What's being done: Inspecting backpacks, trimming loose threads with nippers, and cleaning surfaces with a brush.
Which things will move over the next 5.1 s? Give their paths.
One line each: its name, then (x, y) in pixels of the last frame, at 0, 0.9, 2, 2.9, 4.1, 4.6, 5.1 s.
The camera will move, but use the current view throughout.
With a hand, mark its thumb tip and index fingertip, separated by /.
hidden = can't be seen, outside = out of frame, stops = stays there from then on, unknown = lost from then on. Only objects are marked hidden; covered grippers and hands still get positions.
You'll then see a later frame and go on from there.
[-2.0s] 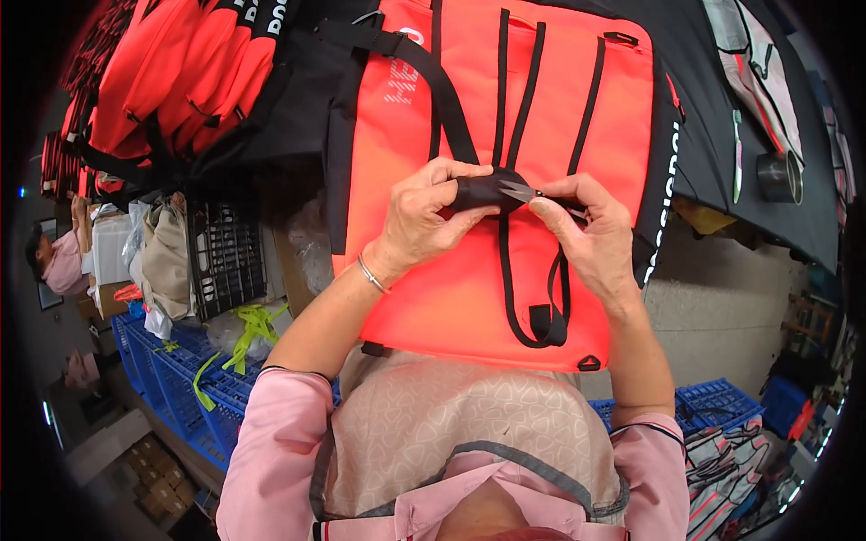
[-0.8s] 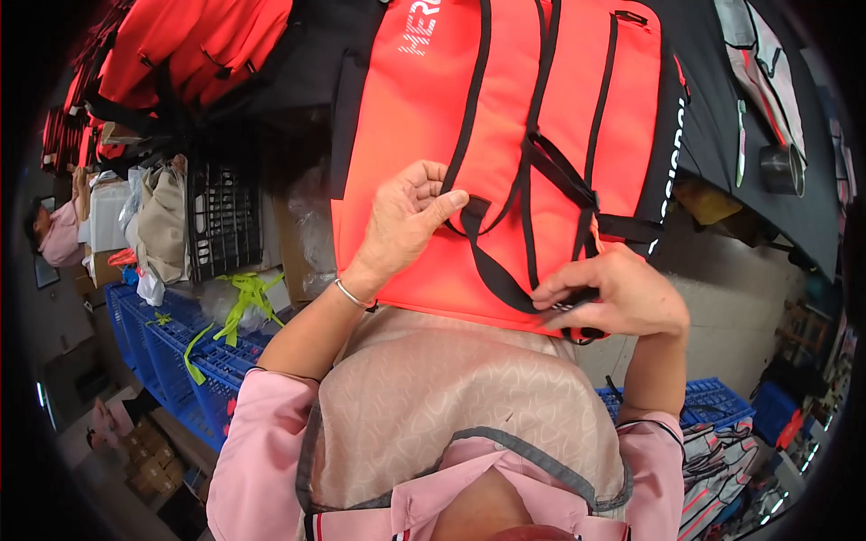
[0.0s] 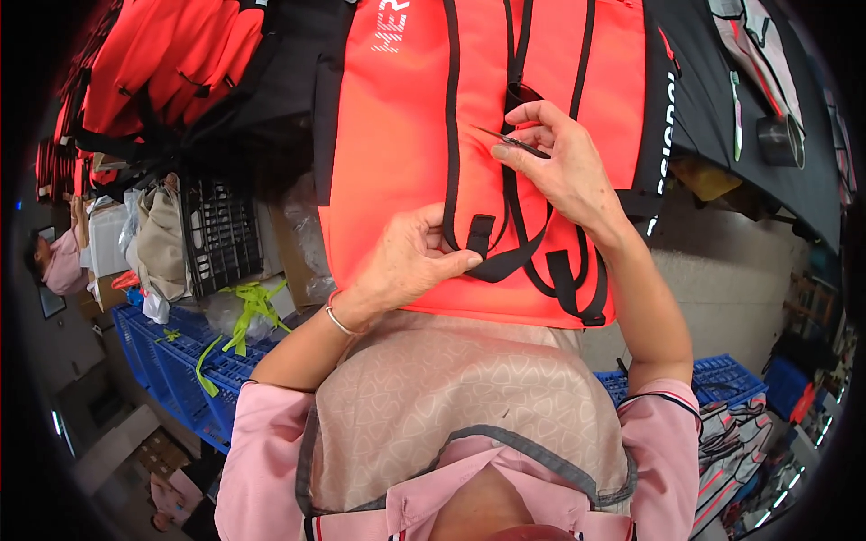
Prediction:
neon red backpack with black straps: (480, 135) (496, 128) (492, 127) (491, 130) (489, 122) stops
thread nippers with orange cord: (517, 143) (574, 206) (565, 202) (560, 204) (572, 169) (555, 168) (550, 165)
left hand: (480, 262)/(483, 226) (484, 194)/(499, 192) (486, 197)/(506, 190) (483, 196)/(501, 191) (502, 194)/(503, 171) (502, 189)/(507, 158) (500, 188)/(504, 160)
right hand: (495, 152)/(514, 125) (571, 221)/(593, 197) (567, 215)/(583, 189) (562, 219)/(578, 195) (559, 173)/(560, 164) (551, 178)/(570, 163) (550, 178)/(568, 160)

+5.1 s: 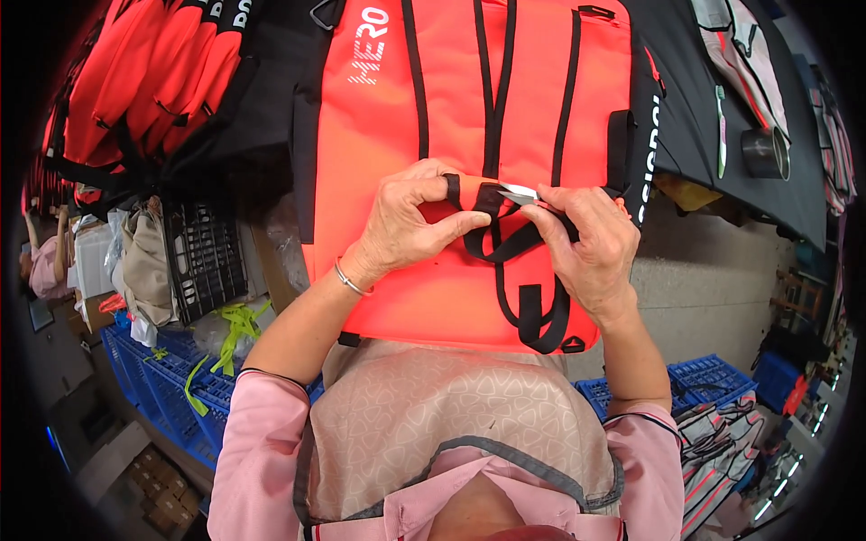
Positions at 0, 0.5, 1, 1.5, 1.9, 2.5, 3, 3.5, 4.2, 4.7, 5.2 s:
neon red backpack with black straps: (468, 149) (468, 149) (469, 148) (471, 149) (469, 149) (470, 150) (467, 153) (468, 153) (484, 138) (481, 142) (467, 125)
thread nippers with orange cord: (530, 197) (529, 197) (550, 189) (532, 205) (671, 197) (542, 137) (544, 138) (536, 119) (668, 137) (642, 210) (635, 209)
left hand: (480, 220)/(484, 191) (483, 220)/(487, 191) (482, 216)/(485, 188) (480, 211)/(488, 185) (478, 197)/(480, 183) (475, 211)/(486, 213) (482, 192)/(473, 192) (483, 199)/(463, 201) (402, 86)/(417, 56) (439, 133)/(429, 68) (284, 92)/(277, 21)
right hand: (530, 210)/(549, 193) (527, 208)/(546, 192) (533, 198)/(547, 181) (528, 206)/(530, 196) (659, 208)/(666, 200) (513, 148)/(527, 133) (516, 152)/(529, 123) (517, 136)/(514, 134) (656, 121)/(660, 129) (623, 199)/(627, 195) (611, 191)/(608, 194)

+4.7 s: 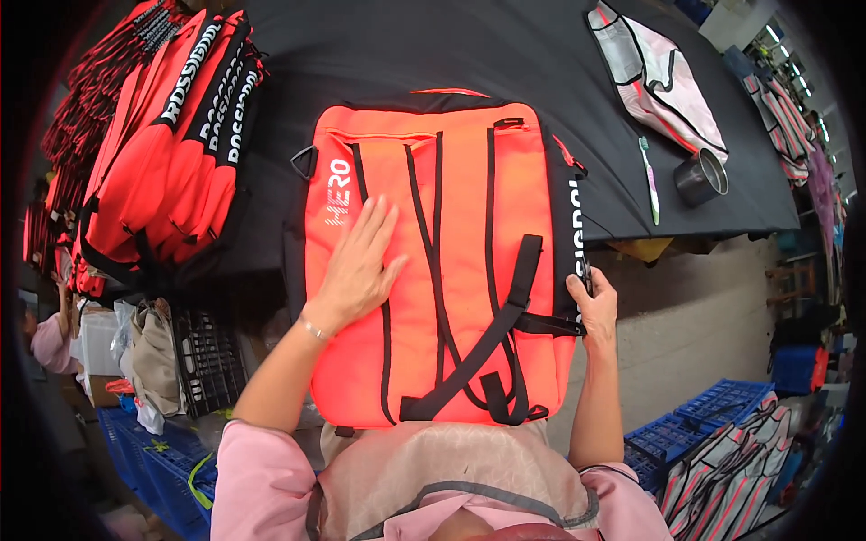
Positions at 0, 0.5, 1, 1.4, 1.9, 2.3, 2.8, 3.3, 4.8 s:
neon red backpack with black straps: (436, 257) (417, 249) (398, 237) (394, 234) (394, 236) (392, 239) (389, 238) (380, 244) (376, 255)
thread nippers with orange cord: (589, 280) (575, 284) (627, 194) (614, 143) stops
green and white toothbrush: (649, 180) (649, 180) (649, 180) (648, 170) (722, 173) (717, 183) (722, 196) (719, 197) (492, 184)
left hand: (400, 255)/(386, 202) (277, 227)/(266, 167) (430, 116)/(435, 86) (470, 197)/(474, 153) (463, 196)/(470, 161) (462, 195)/(468, 158) (462, 195)/(468, 154) (462, 195)/(461, 151) (454, 250)/(454, 210)
right hand: (568, 276)/(574, 271) (544, 275)/(544, 278) (610, 198)/(620, 187) (644, 176)/(655, 170) (726, 194)/(727, 194) (727, 187)/(726, 186) (734, 209)/(733, 208) (729, 214)/(730, 215) (524, 196)/(530, 191)

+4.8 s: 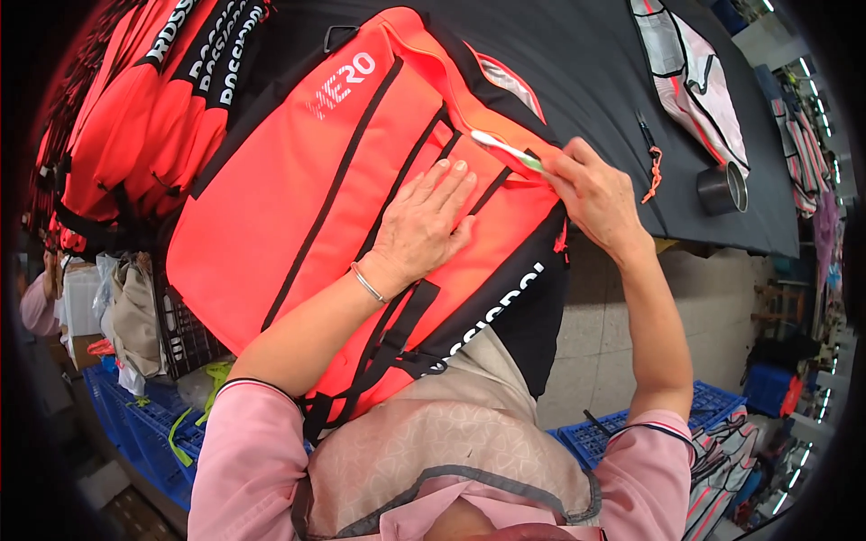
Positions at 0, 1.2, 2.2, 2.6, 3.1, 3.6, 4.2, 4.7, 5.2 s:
green and white toothbrush: (520, 156) (557, 188) (505, 139) (496, 123) (438, 94) (428, 87) (433, 89) (421, 79) (415, 83)
right hand: (551, 173)/(556, 168) (584, 206)/(593, 205) (524, 163)/(529, 161) (528, 150)/(530, 142) (475, 115)/(473, 108) (471, 111)/(465, 106) (470, 107)/(468, 100) (457, 99)/(456, 93) (444, 104)/(441, 97)

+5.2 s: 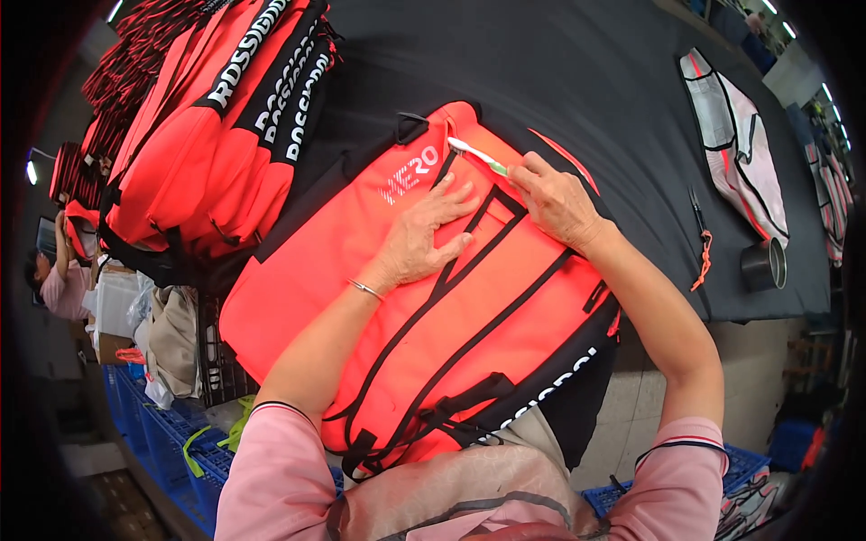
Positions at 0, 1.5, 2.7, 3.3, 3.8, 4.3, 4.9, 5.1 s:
neon red backpack with black straps: (426, 284) (442, 284) (431, 281) (450, 263) outside (470, 226) (472, 280) (489, 284)
green and white toothbrush: (491, 162) (605, 248) (714, 271) stops
left hand: (468, 238)/(476, 200) (456, 225)/(464, 193) (356, 174)/(335, 139) (305, 134)/(306, 132) (150, 82)/(184, 73) (202, 90)/(235, 103) (337, 349)/(347, 319) (346, 348)/(349, 314)
right hand: (516, 184)/(514, 176) (630, 255)/(633, 254) (673, 320)/(668, 317) (631, 326)/(626, 348) (825, 131)/(806, 145) (805, 170)/(777, 164) (595, 327)/(613, 298) (630, 323)/(649, 288)

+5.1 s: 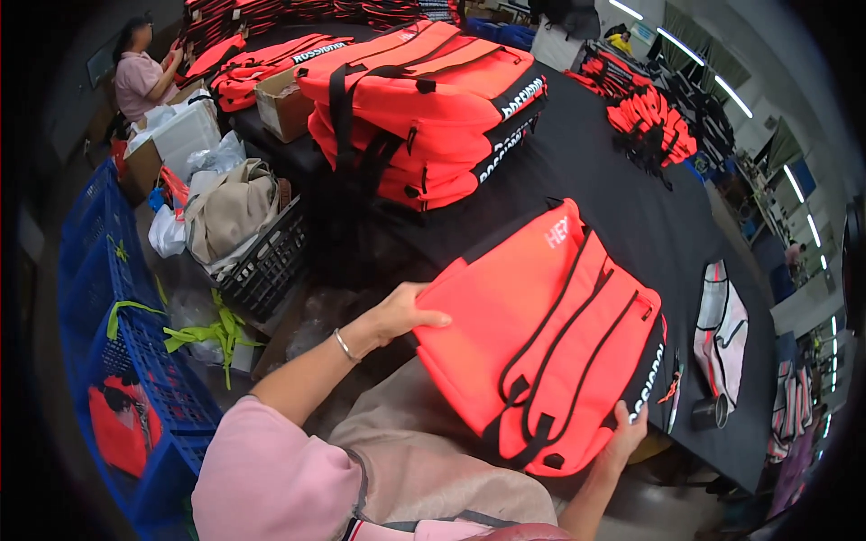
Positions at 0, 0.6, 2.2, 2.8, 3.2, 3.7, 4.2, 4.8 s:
neon red backpack with black straps: (548, 338) (537, 33) (476, 68) stops
white inside-out bag with black trim: (721, 334) (721, 334) (728, 330) (713, 315) (682, 263) (669, 260) (653, 254) (633, 288)
left hand: (451, 321)/(455, 302) outside (284, 185)/(287, 169) (395, 375)/(402, 376) (417, 374)/(426, 375) (588, 321)/(611, 325) (625, 278)/(622, 264) (565, 292)/(558, 289)
right hand: (619, 404)/(636, 387) (673, 69)/(666, 69) (706, 327)/(721, 331) (689, 300)/(689, 301) (638, 253)/(644, 251) (679, 348)/(680, 345) (683, 405)/(690, 401) (666, 371)/(671, 367)

